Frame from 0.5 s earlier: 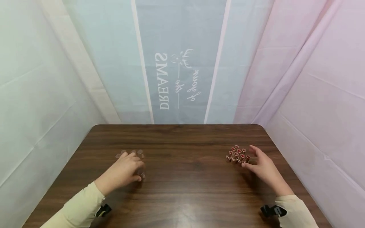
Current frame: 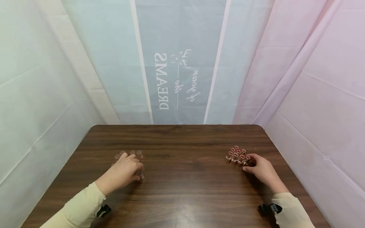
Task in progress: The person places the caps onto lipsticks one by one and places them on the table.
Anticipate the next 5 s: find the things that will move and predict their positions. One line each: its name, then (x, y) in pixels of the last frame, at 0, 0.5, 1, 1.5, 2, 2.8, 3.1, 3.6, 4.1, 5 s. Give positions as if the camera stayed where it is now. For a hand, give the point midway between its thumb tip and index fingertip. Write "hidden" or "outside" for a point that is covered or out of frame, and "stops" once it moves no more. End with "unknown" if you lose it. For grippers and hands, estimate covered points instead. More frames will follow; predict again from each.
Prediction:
clear lipstick cap: (141, 177) (148, 168) (153, 163) (153, 164) (154, 162) (183, 142) (188, 145) (190, 148) (190, 150) (194, 148)
red lipstick in gold tube: (247, 160) (247, 160) (254, 154) (231, 135) (198, 145) (189, 153) (189, 154) (190, 154) (191, 155) (194, 152)
left hand: (140, 179) (148, 170) (153, 164) (154, 164) (156, 162) (184, 141) (190, 146) (193, 150) (193, 151) (167, 160)
right hand: (249, 163) (249, 165) (257, 160) (233, 141) (200, 152) (192, 160) (191, 161) (191, 160) (191, 159) (194, 158)

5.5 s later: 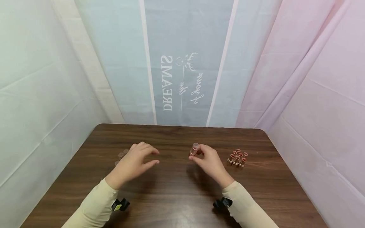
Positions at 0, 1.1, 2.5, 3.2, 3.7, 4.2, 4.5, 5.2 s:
clear lipstick cap: (195, 148) (169, 137) stops
red lipstick in gold tube: (193, 152) (169, 141) stops
clear lipstick cap: hidden hidden hidden hidden hidden (134, 165) (137, 157) (139, 155)
left hand: (161, 161) (145, 153) (142, 160) (135, 170) (135, 171) (139, 168) (144, 159) (145, 157)
right hand: (193, 157) (171, 146) (217, 148) (232, 141) (245, 141) (251, 155) (248, 161) (249, 161)

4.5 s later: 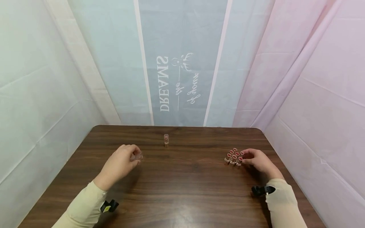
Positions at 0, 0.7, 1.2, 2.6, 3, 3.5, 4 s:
clear lipstick cap: (133, 158) (135, 156) (135, 155) (164, 150) (181, 146) (187, 153) (190, 154)
red lipstick in gold tube: (241, 155) (242, 153) (244, 134) (188, 159) (187, 160) (188, 161) (190, 159)
left hand: (141, 160) (141, 158) (140, 154) (168, 153) (184, 147) (191, 153) (194, 156)
right hand: (245, 160) (245, 160) (245, 140) (191, 167) (190, 167) (190, 167) (192, 165)

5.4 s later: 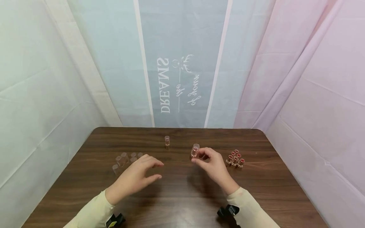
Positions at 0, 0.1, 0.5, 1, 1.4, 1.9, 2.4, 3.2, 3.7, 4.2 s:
clear lipstick cap: (196, 149) (194, 144) (184, 134) (176, 135) (176, 137) stops
red lipstick in gold tube: (194, 153) (193, 148) (182, 137) (176, 138) (176, 140) stops
left hand: (164, 174) (164, 174) (166, 176) (163, 174) (161, 172) (161, 172) (158, 168) (156, 166) (135, 153) (116, 167)
right hand: (196, 159) (194, 155) (184, 144) (179, 143) (179, 145) (178, 146) (182, 144) (207, 149) (214, 147) (222, 145)

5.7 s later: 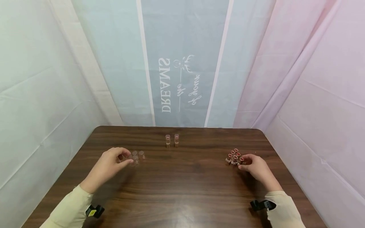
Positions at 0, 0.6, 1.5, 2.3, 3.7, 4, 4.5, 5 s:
clear lipstick cap: (124, 158) (133, 157) (132, 158) (145, 155) (189, 147) stops
red lipstick in gold tube: (241, 161) (241, 162) (219, 138) (194, 150) stops
left hand: (132, 160) (141, 160) (140, 161) (150, 159) (192, 144) (193, 147) (197, 147) (190, 151)
right hand: (244, 164) (244, 167) (220, 145) (195, 157) (192, 159) (192, 157) stops

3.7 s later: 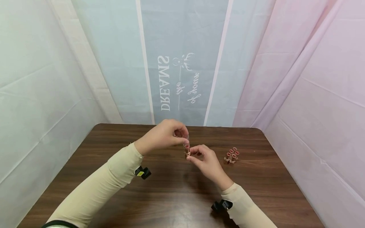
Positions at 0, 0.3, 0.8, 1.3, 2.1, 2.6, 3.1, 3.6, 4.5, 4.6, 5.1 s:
clear lipstick cap: (186, 145) (188, 147) (190, 147) (188, 145) (197, 141) (205, 132) (189, 129) (184, 133) stops
red lipstick in gold tube: (188, 152) (189, 152) (190, 151) (189, 150) (195, 145) (203, 135) (188, 132) (184, 137) stops
left hand: (190, 142) (191, 145) (195, 145) (188, 150) (163, 171) (159, 170) (160, 171) (160, 172) (159, 170) (159, 170) (156, 167)
right hand: (190, 157) (191, 155) (193, 153) (192, 154) (198, 152) (205, 141) (190, 135) (186, 141) (186, 142) (186, 142) (189, 140)

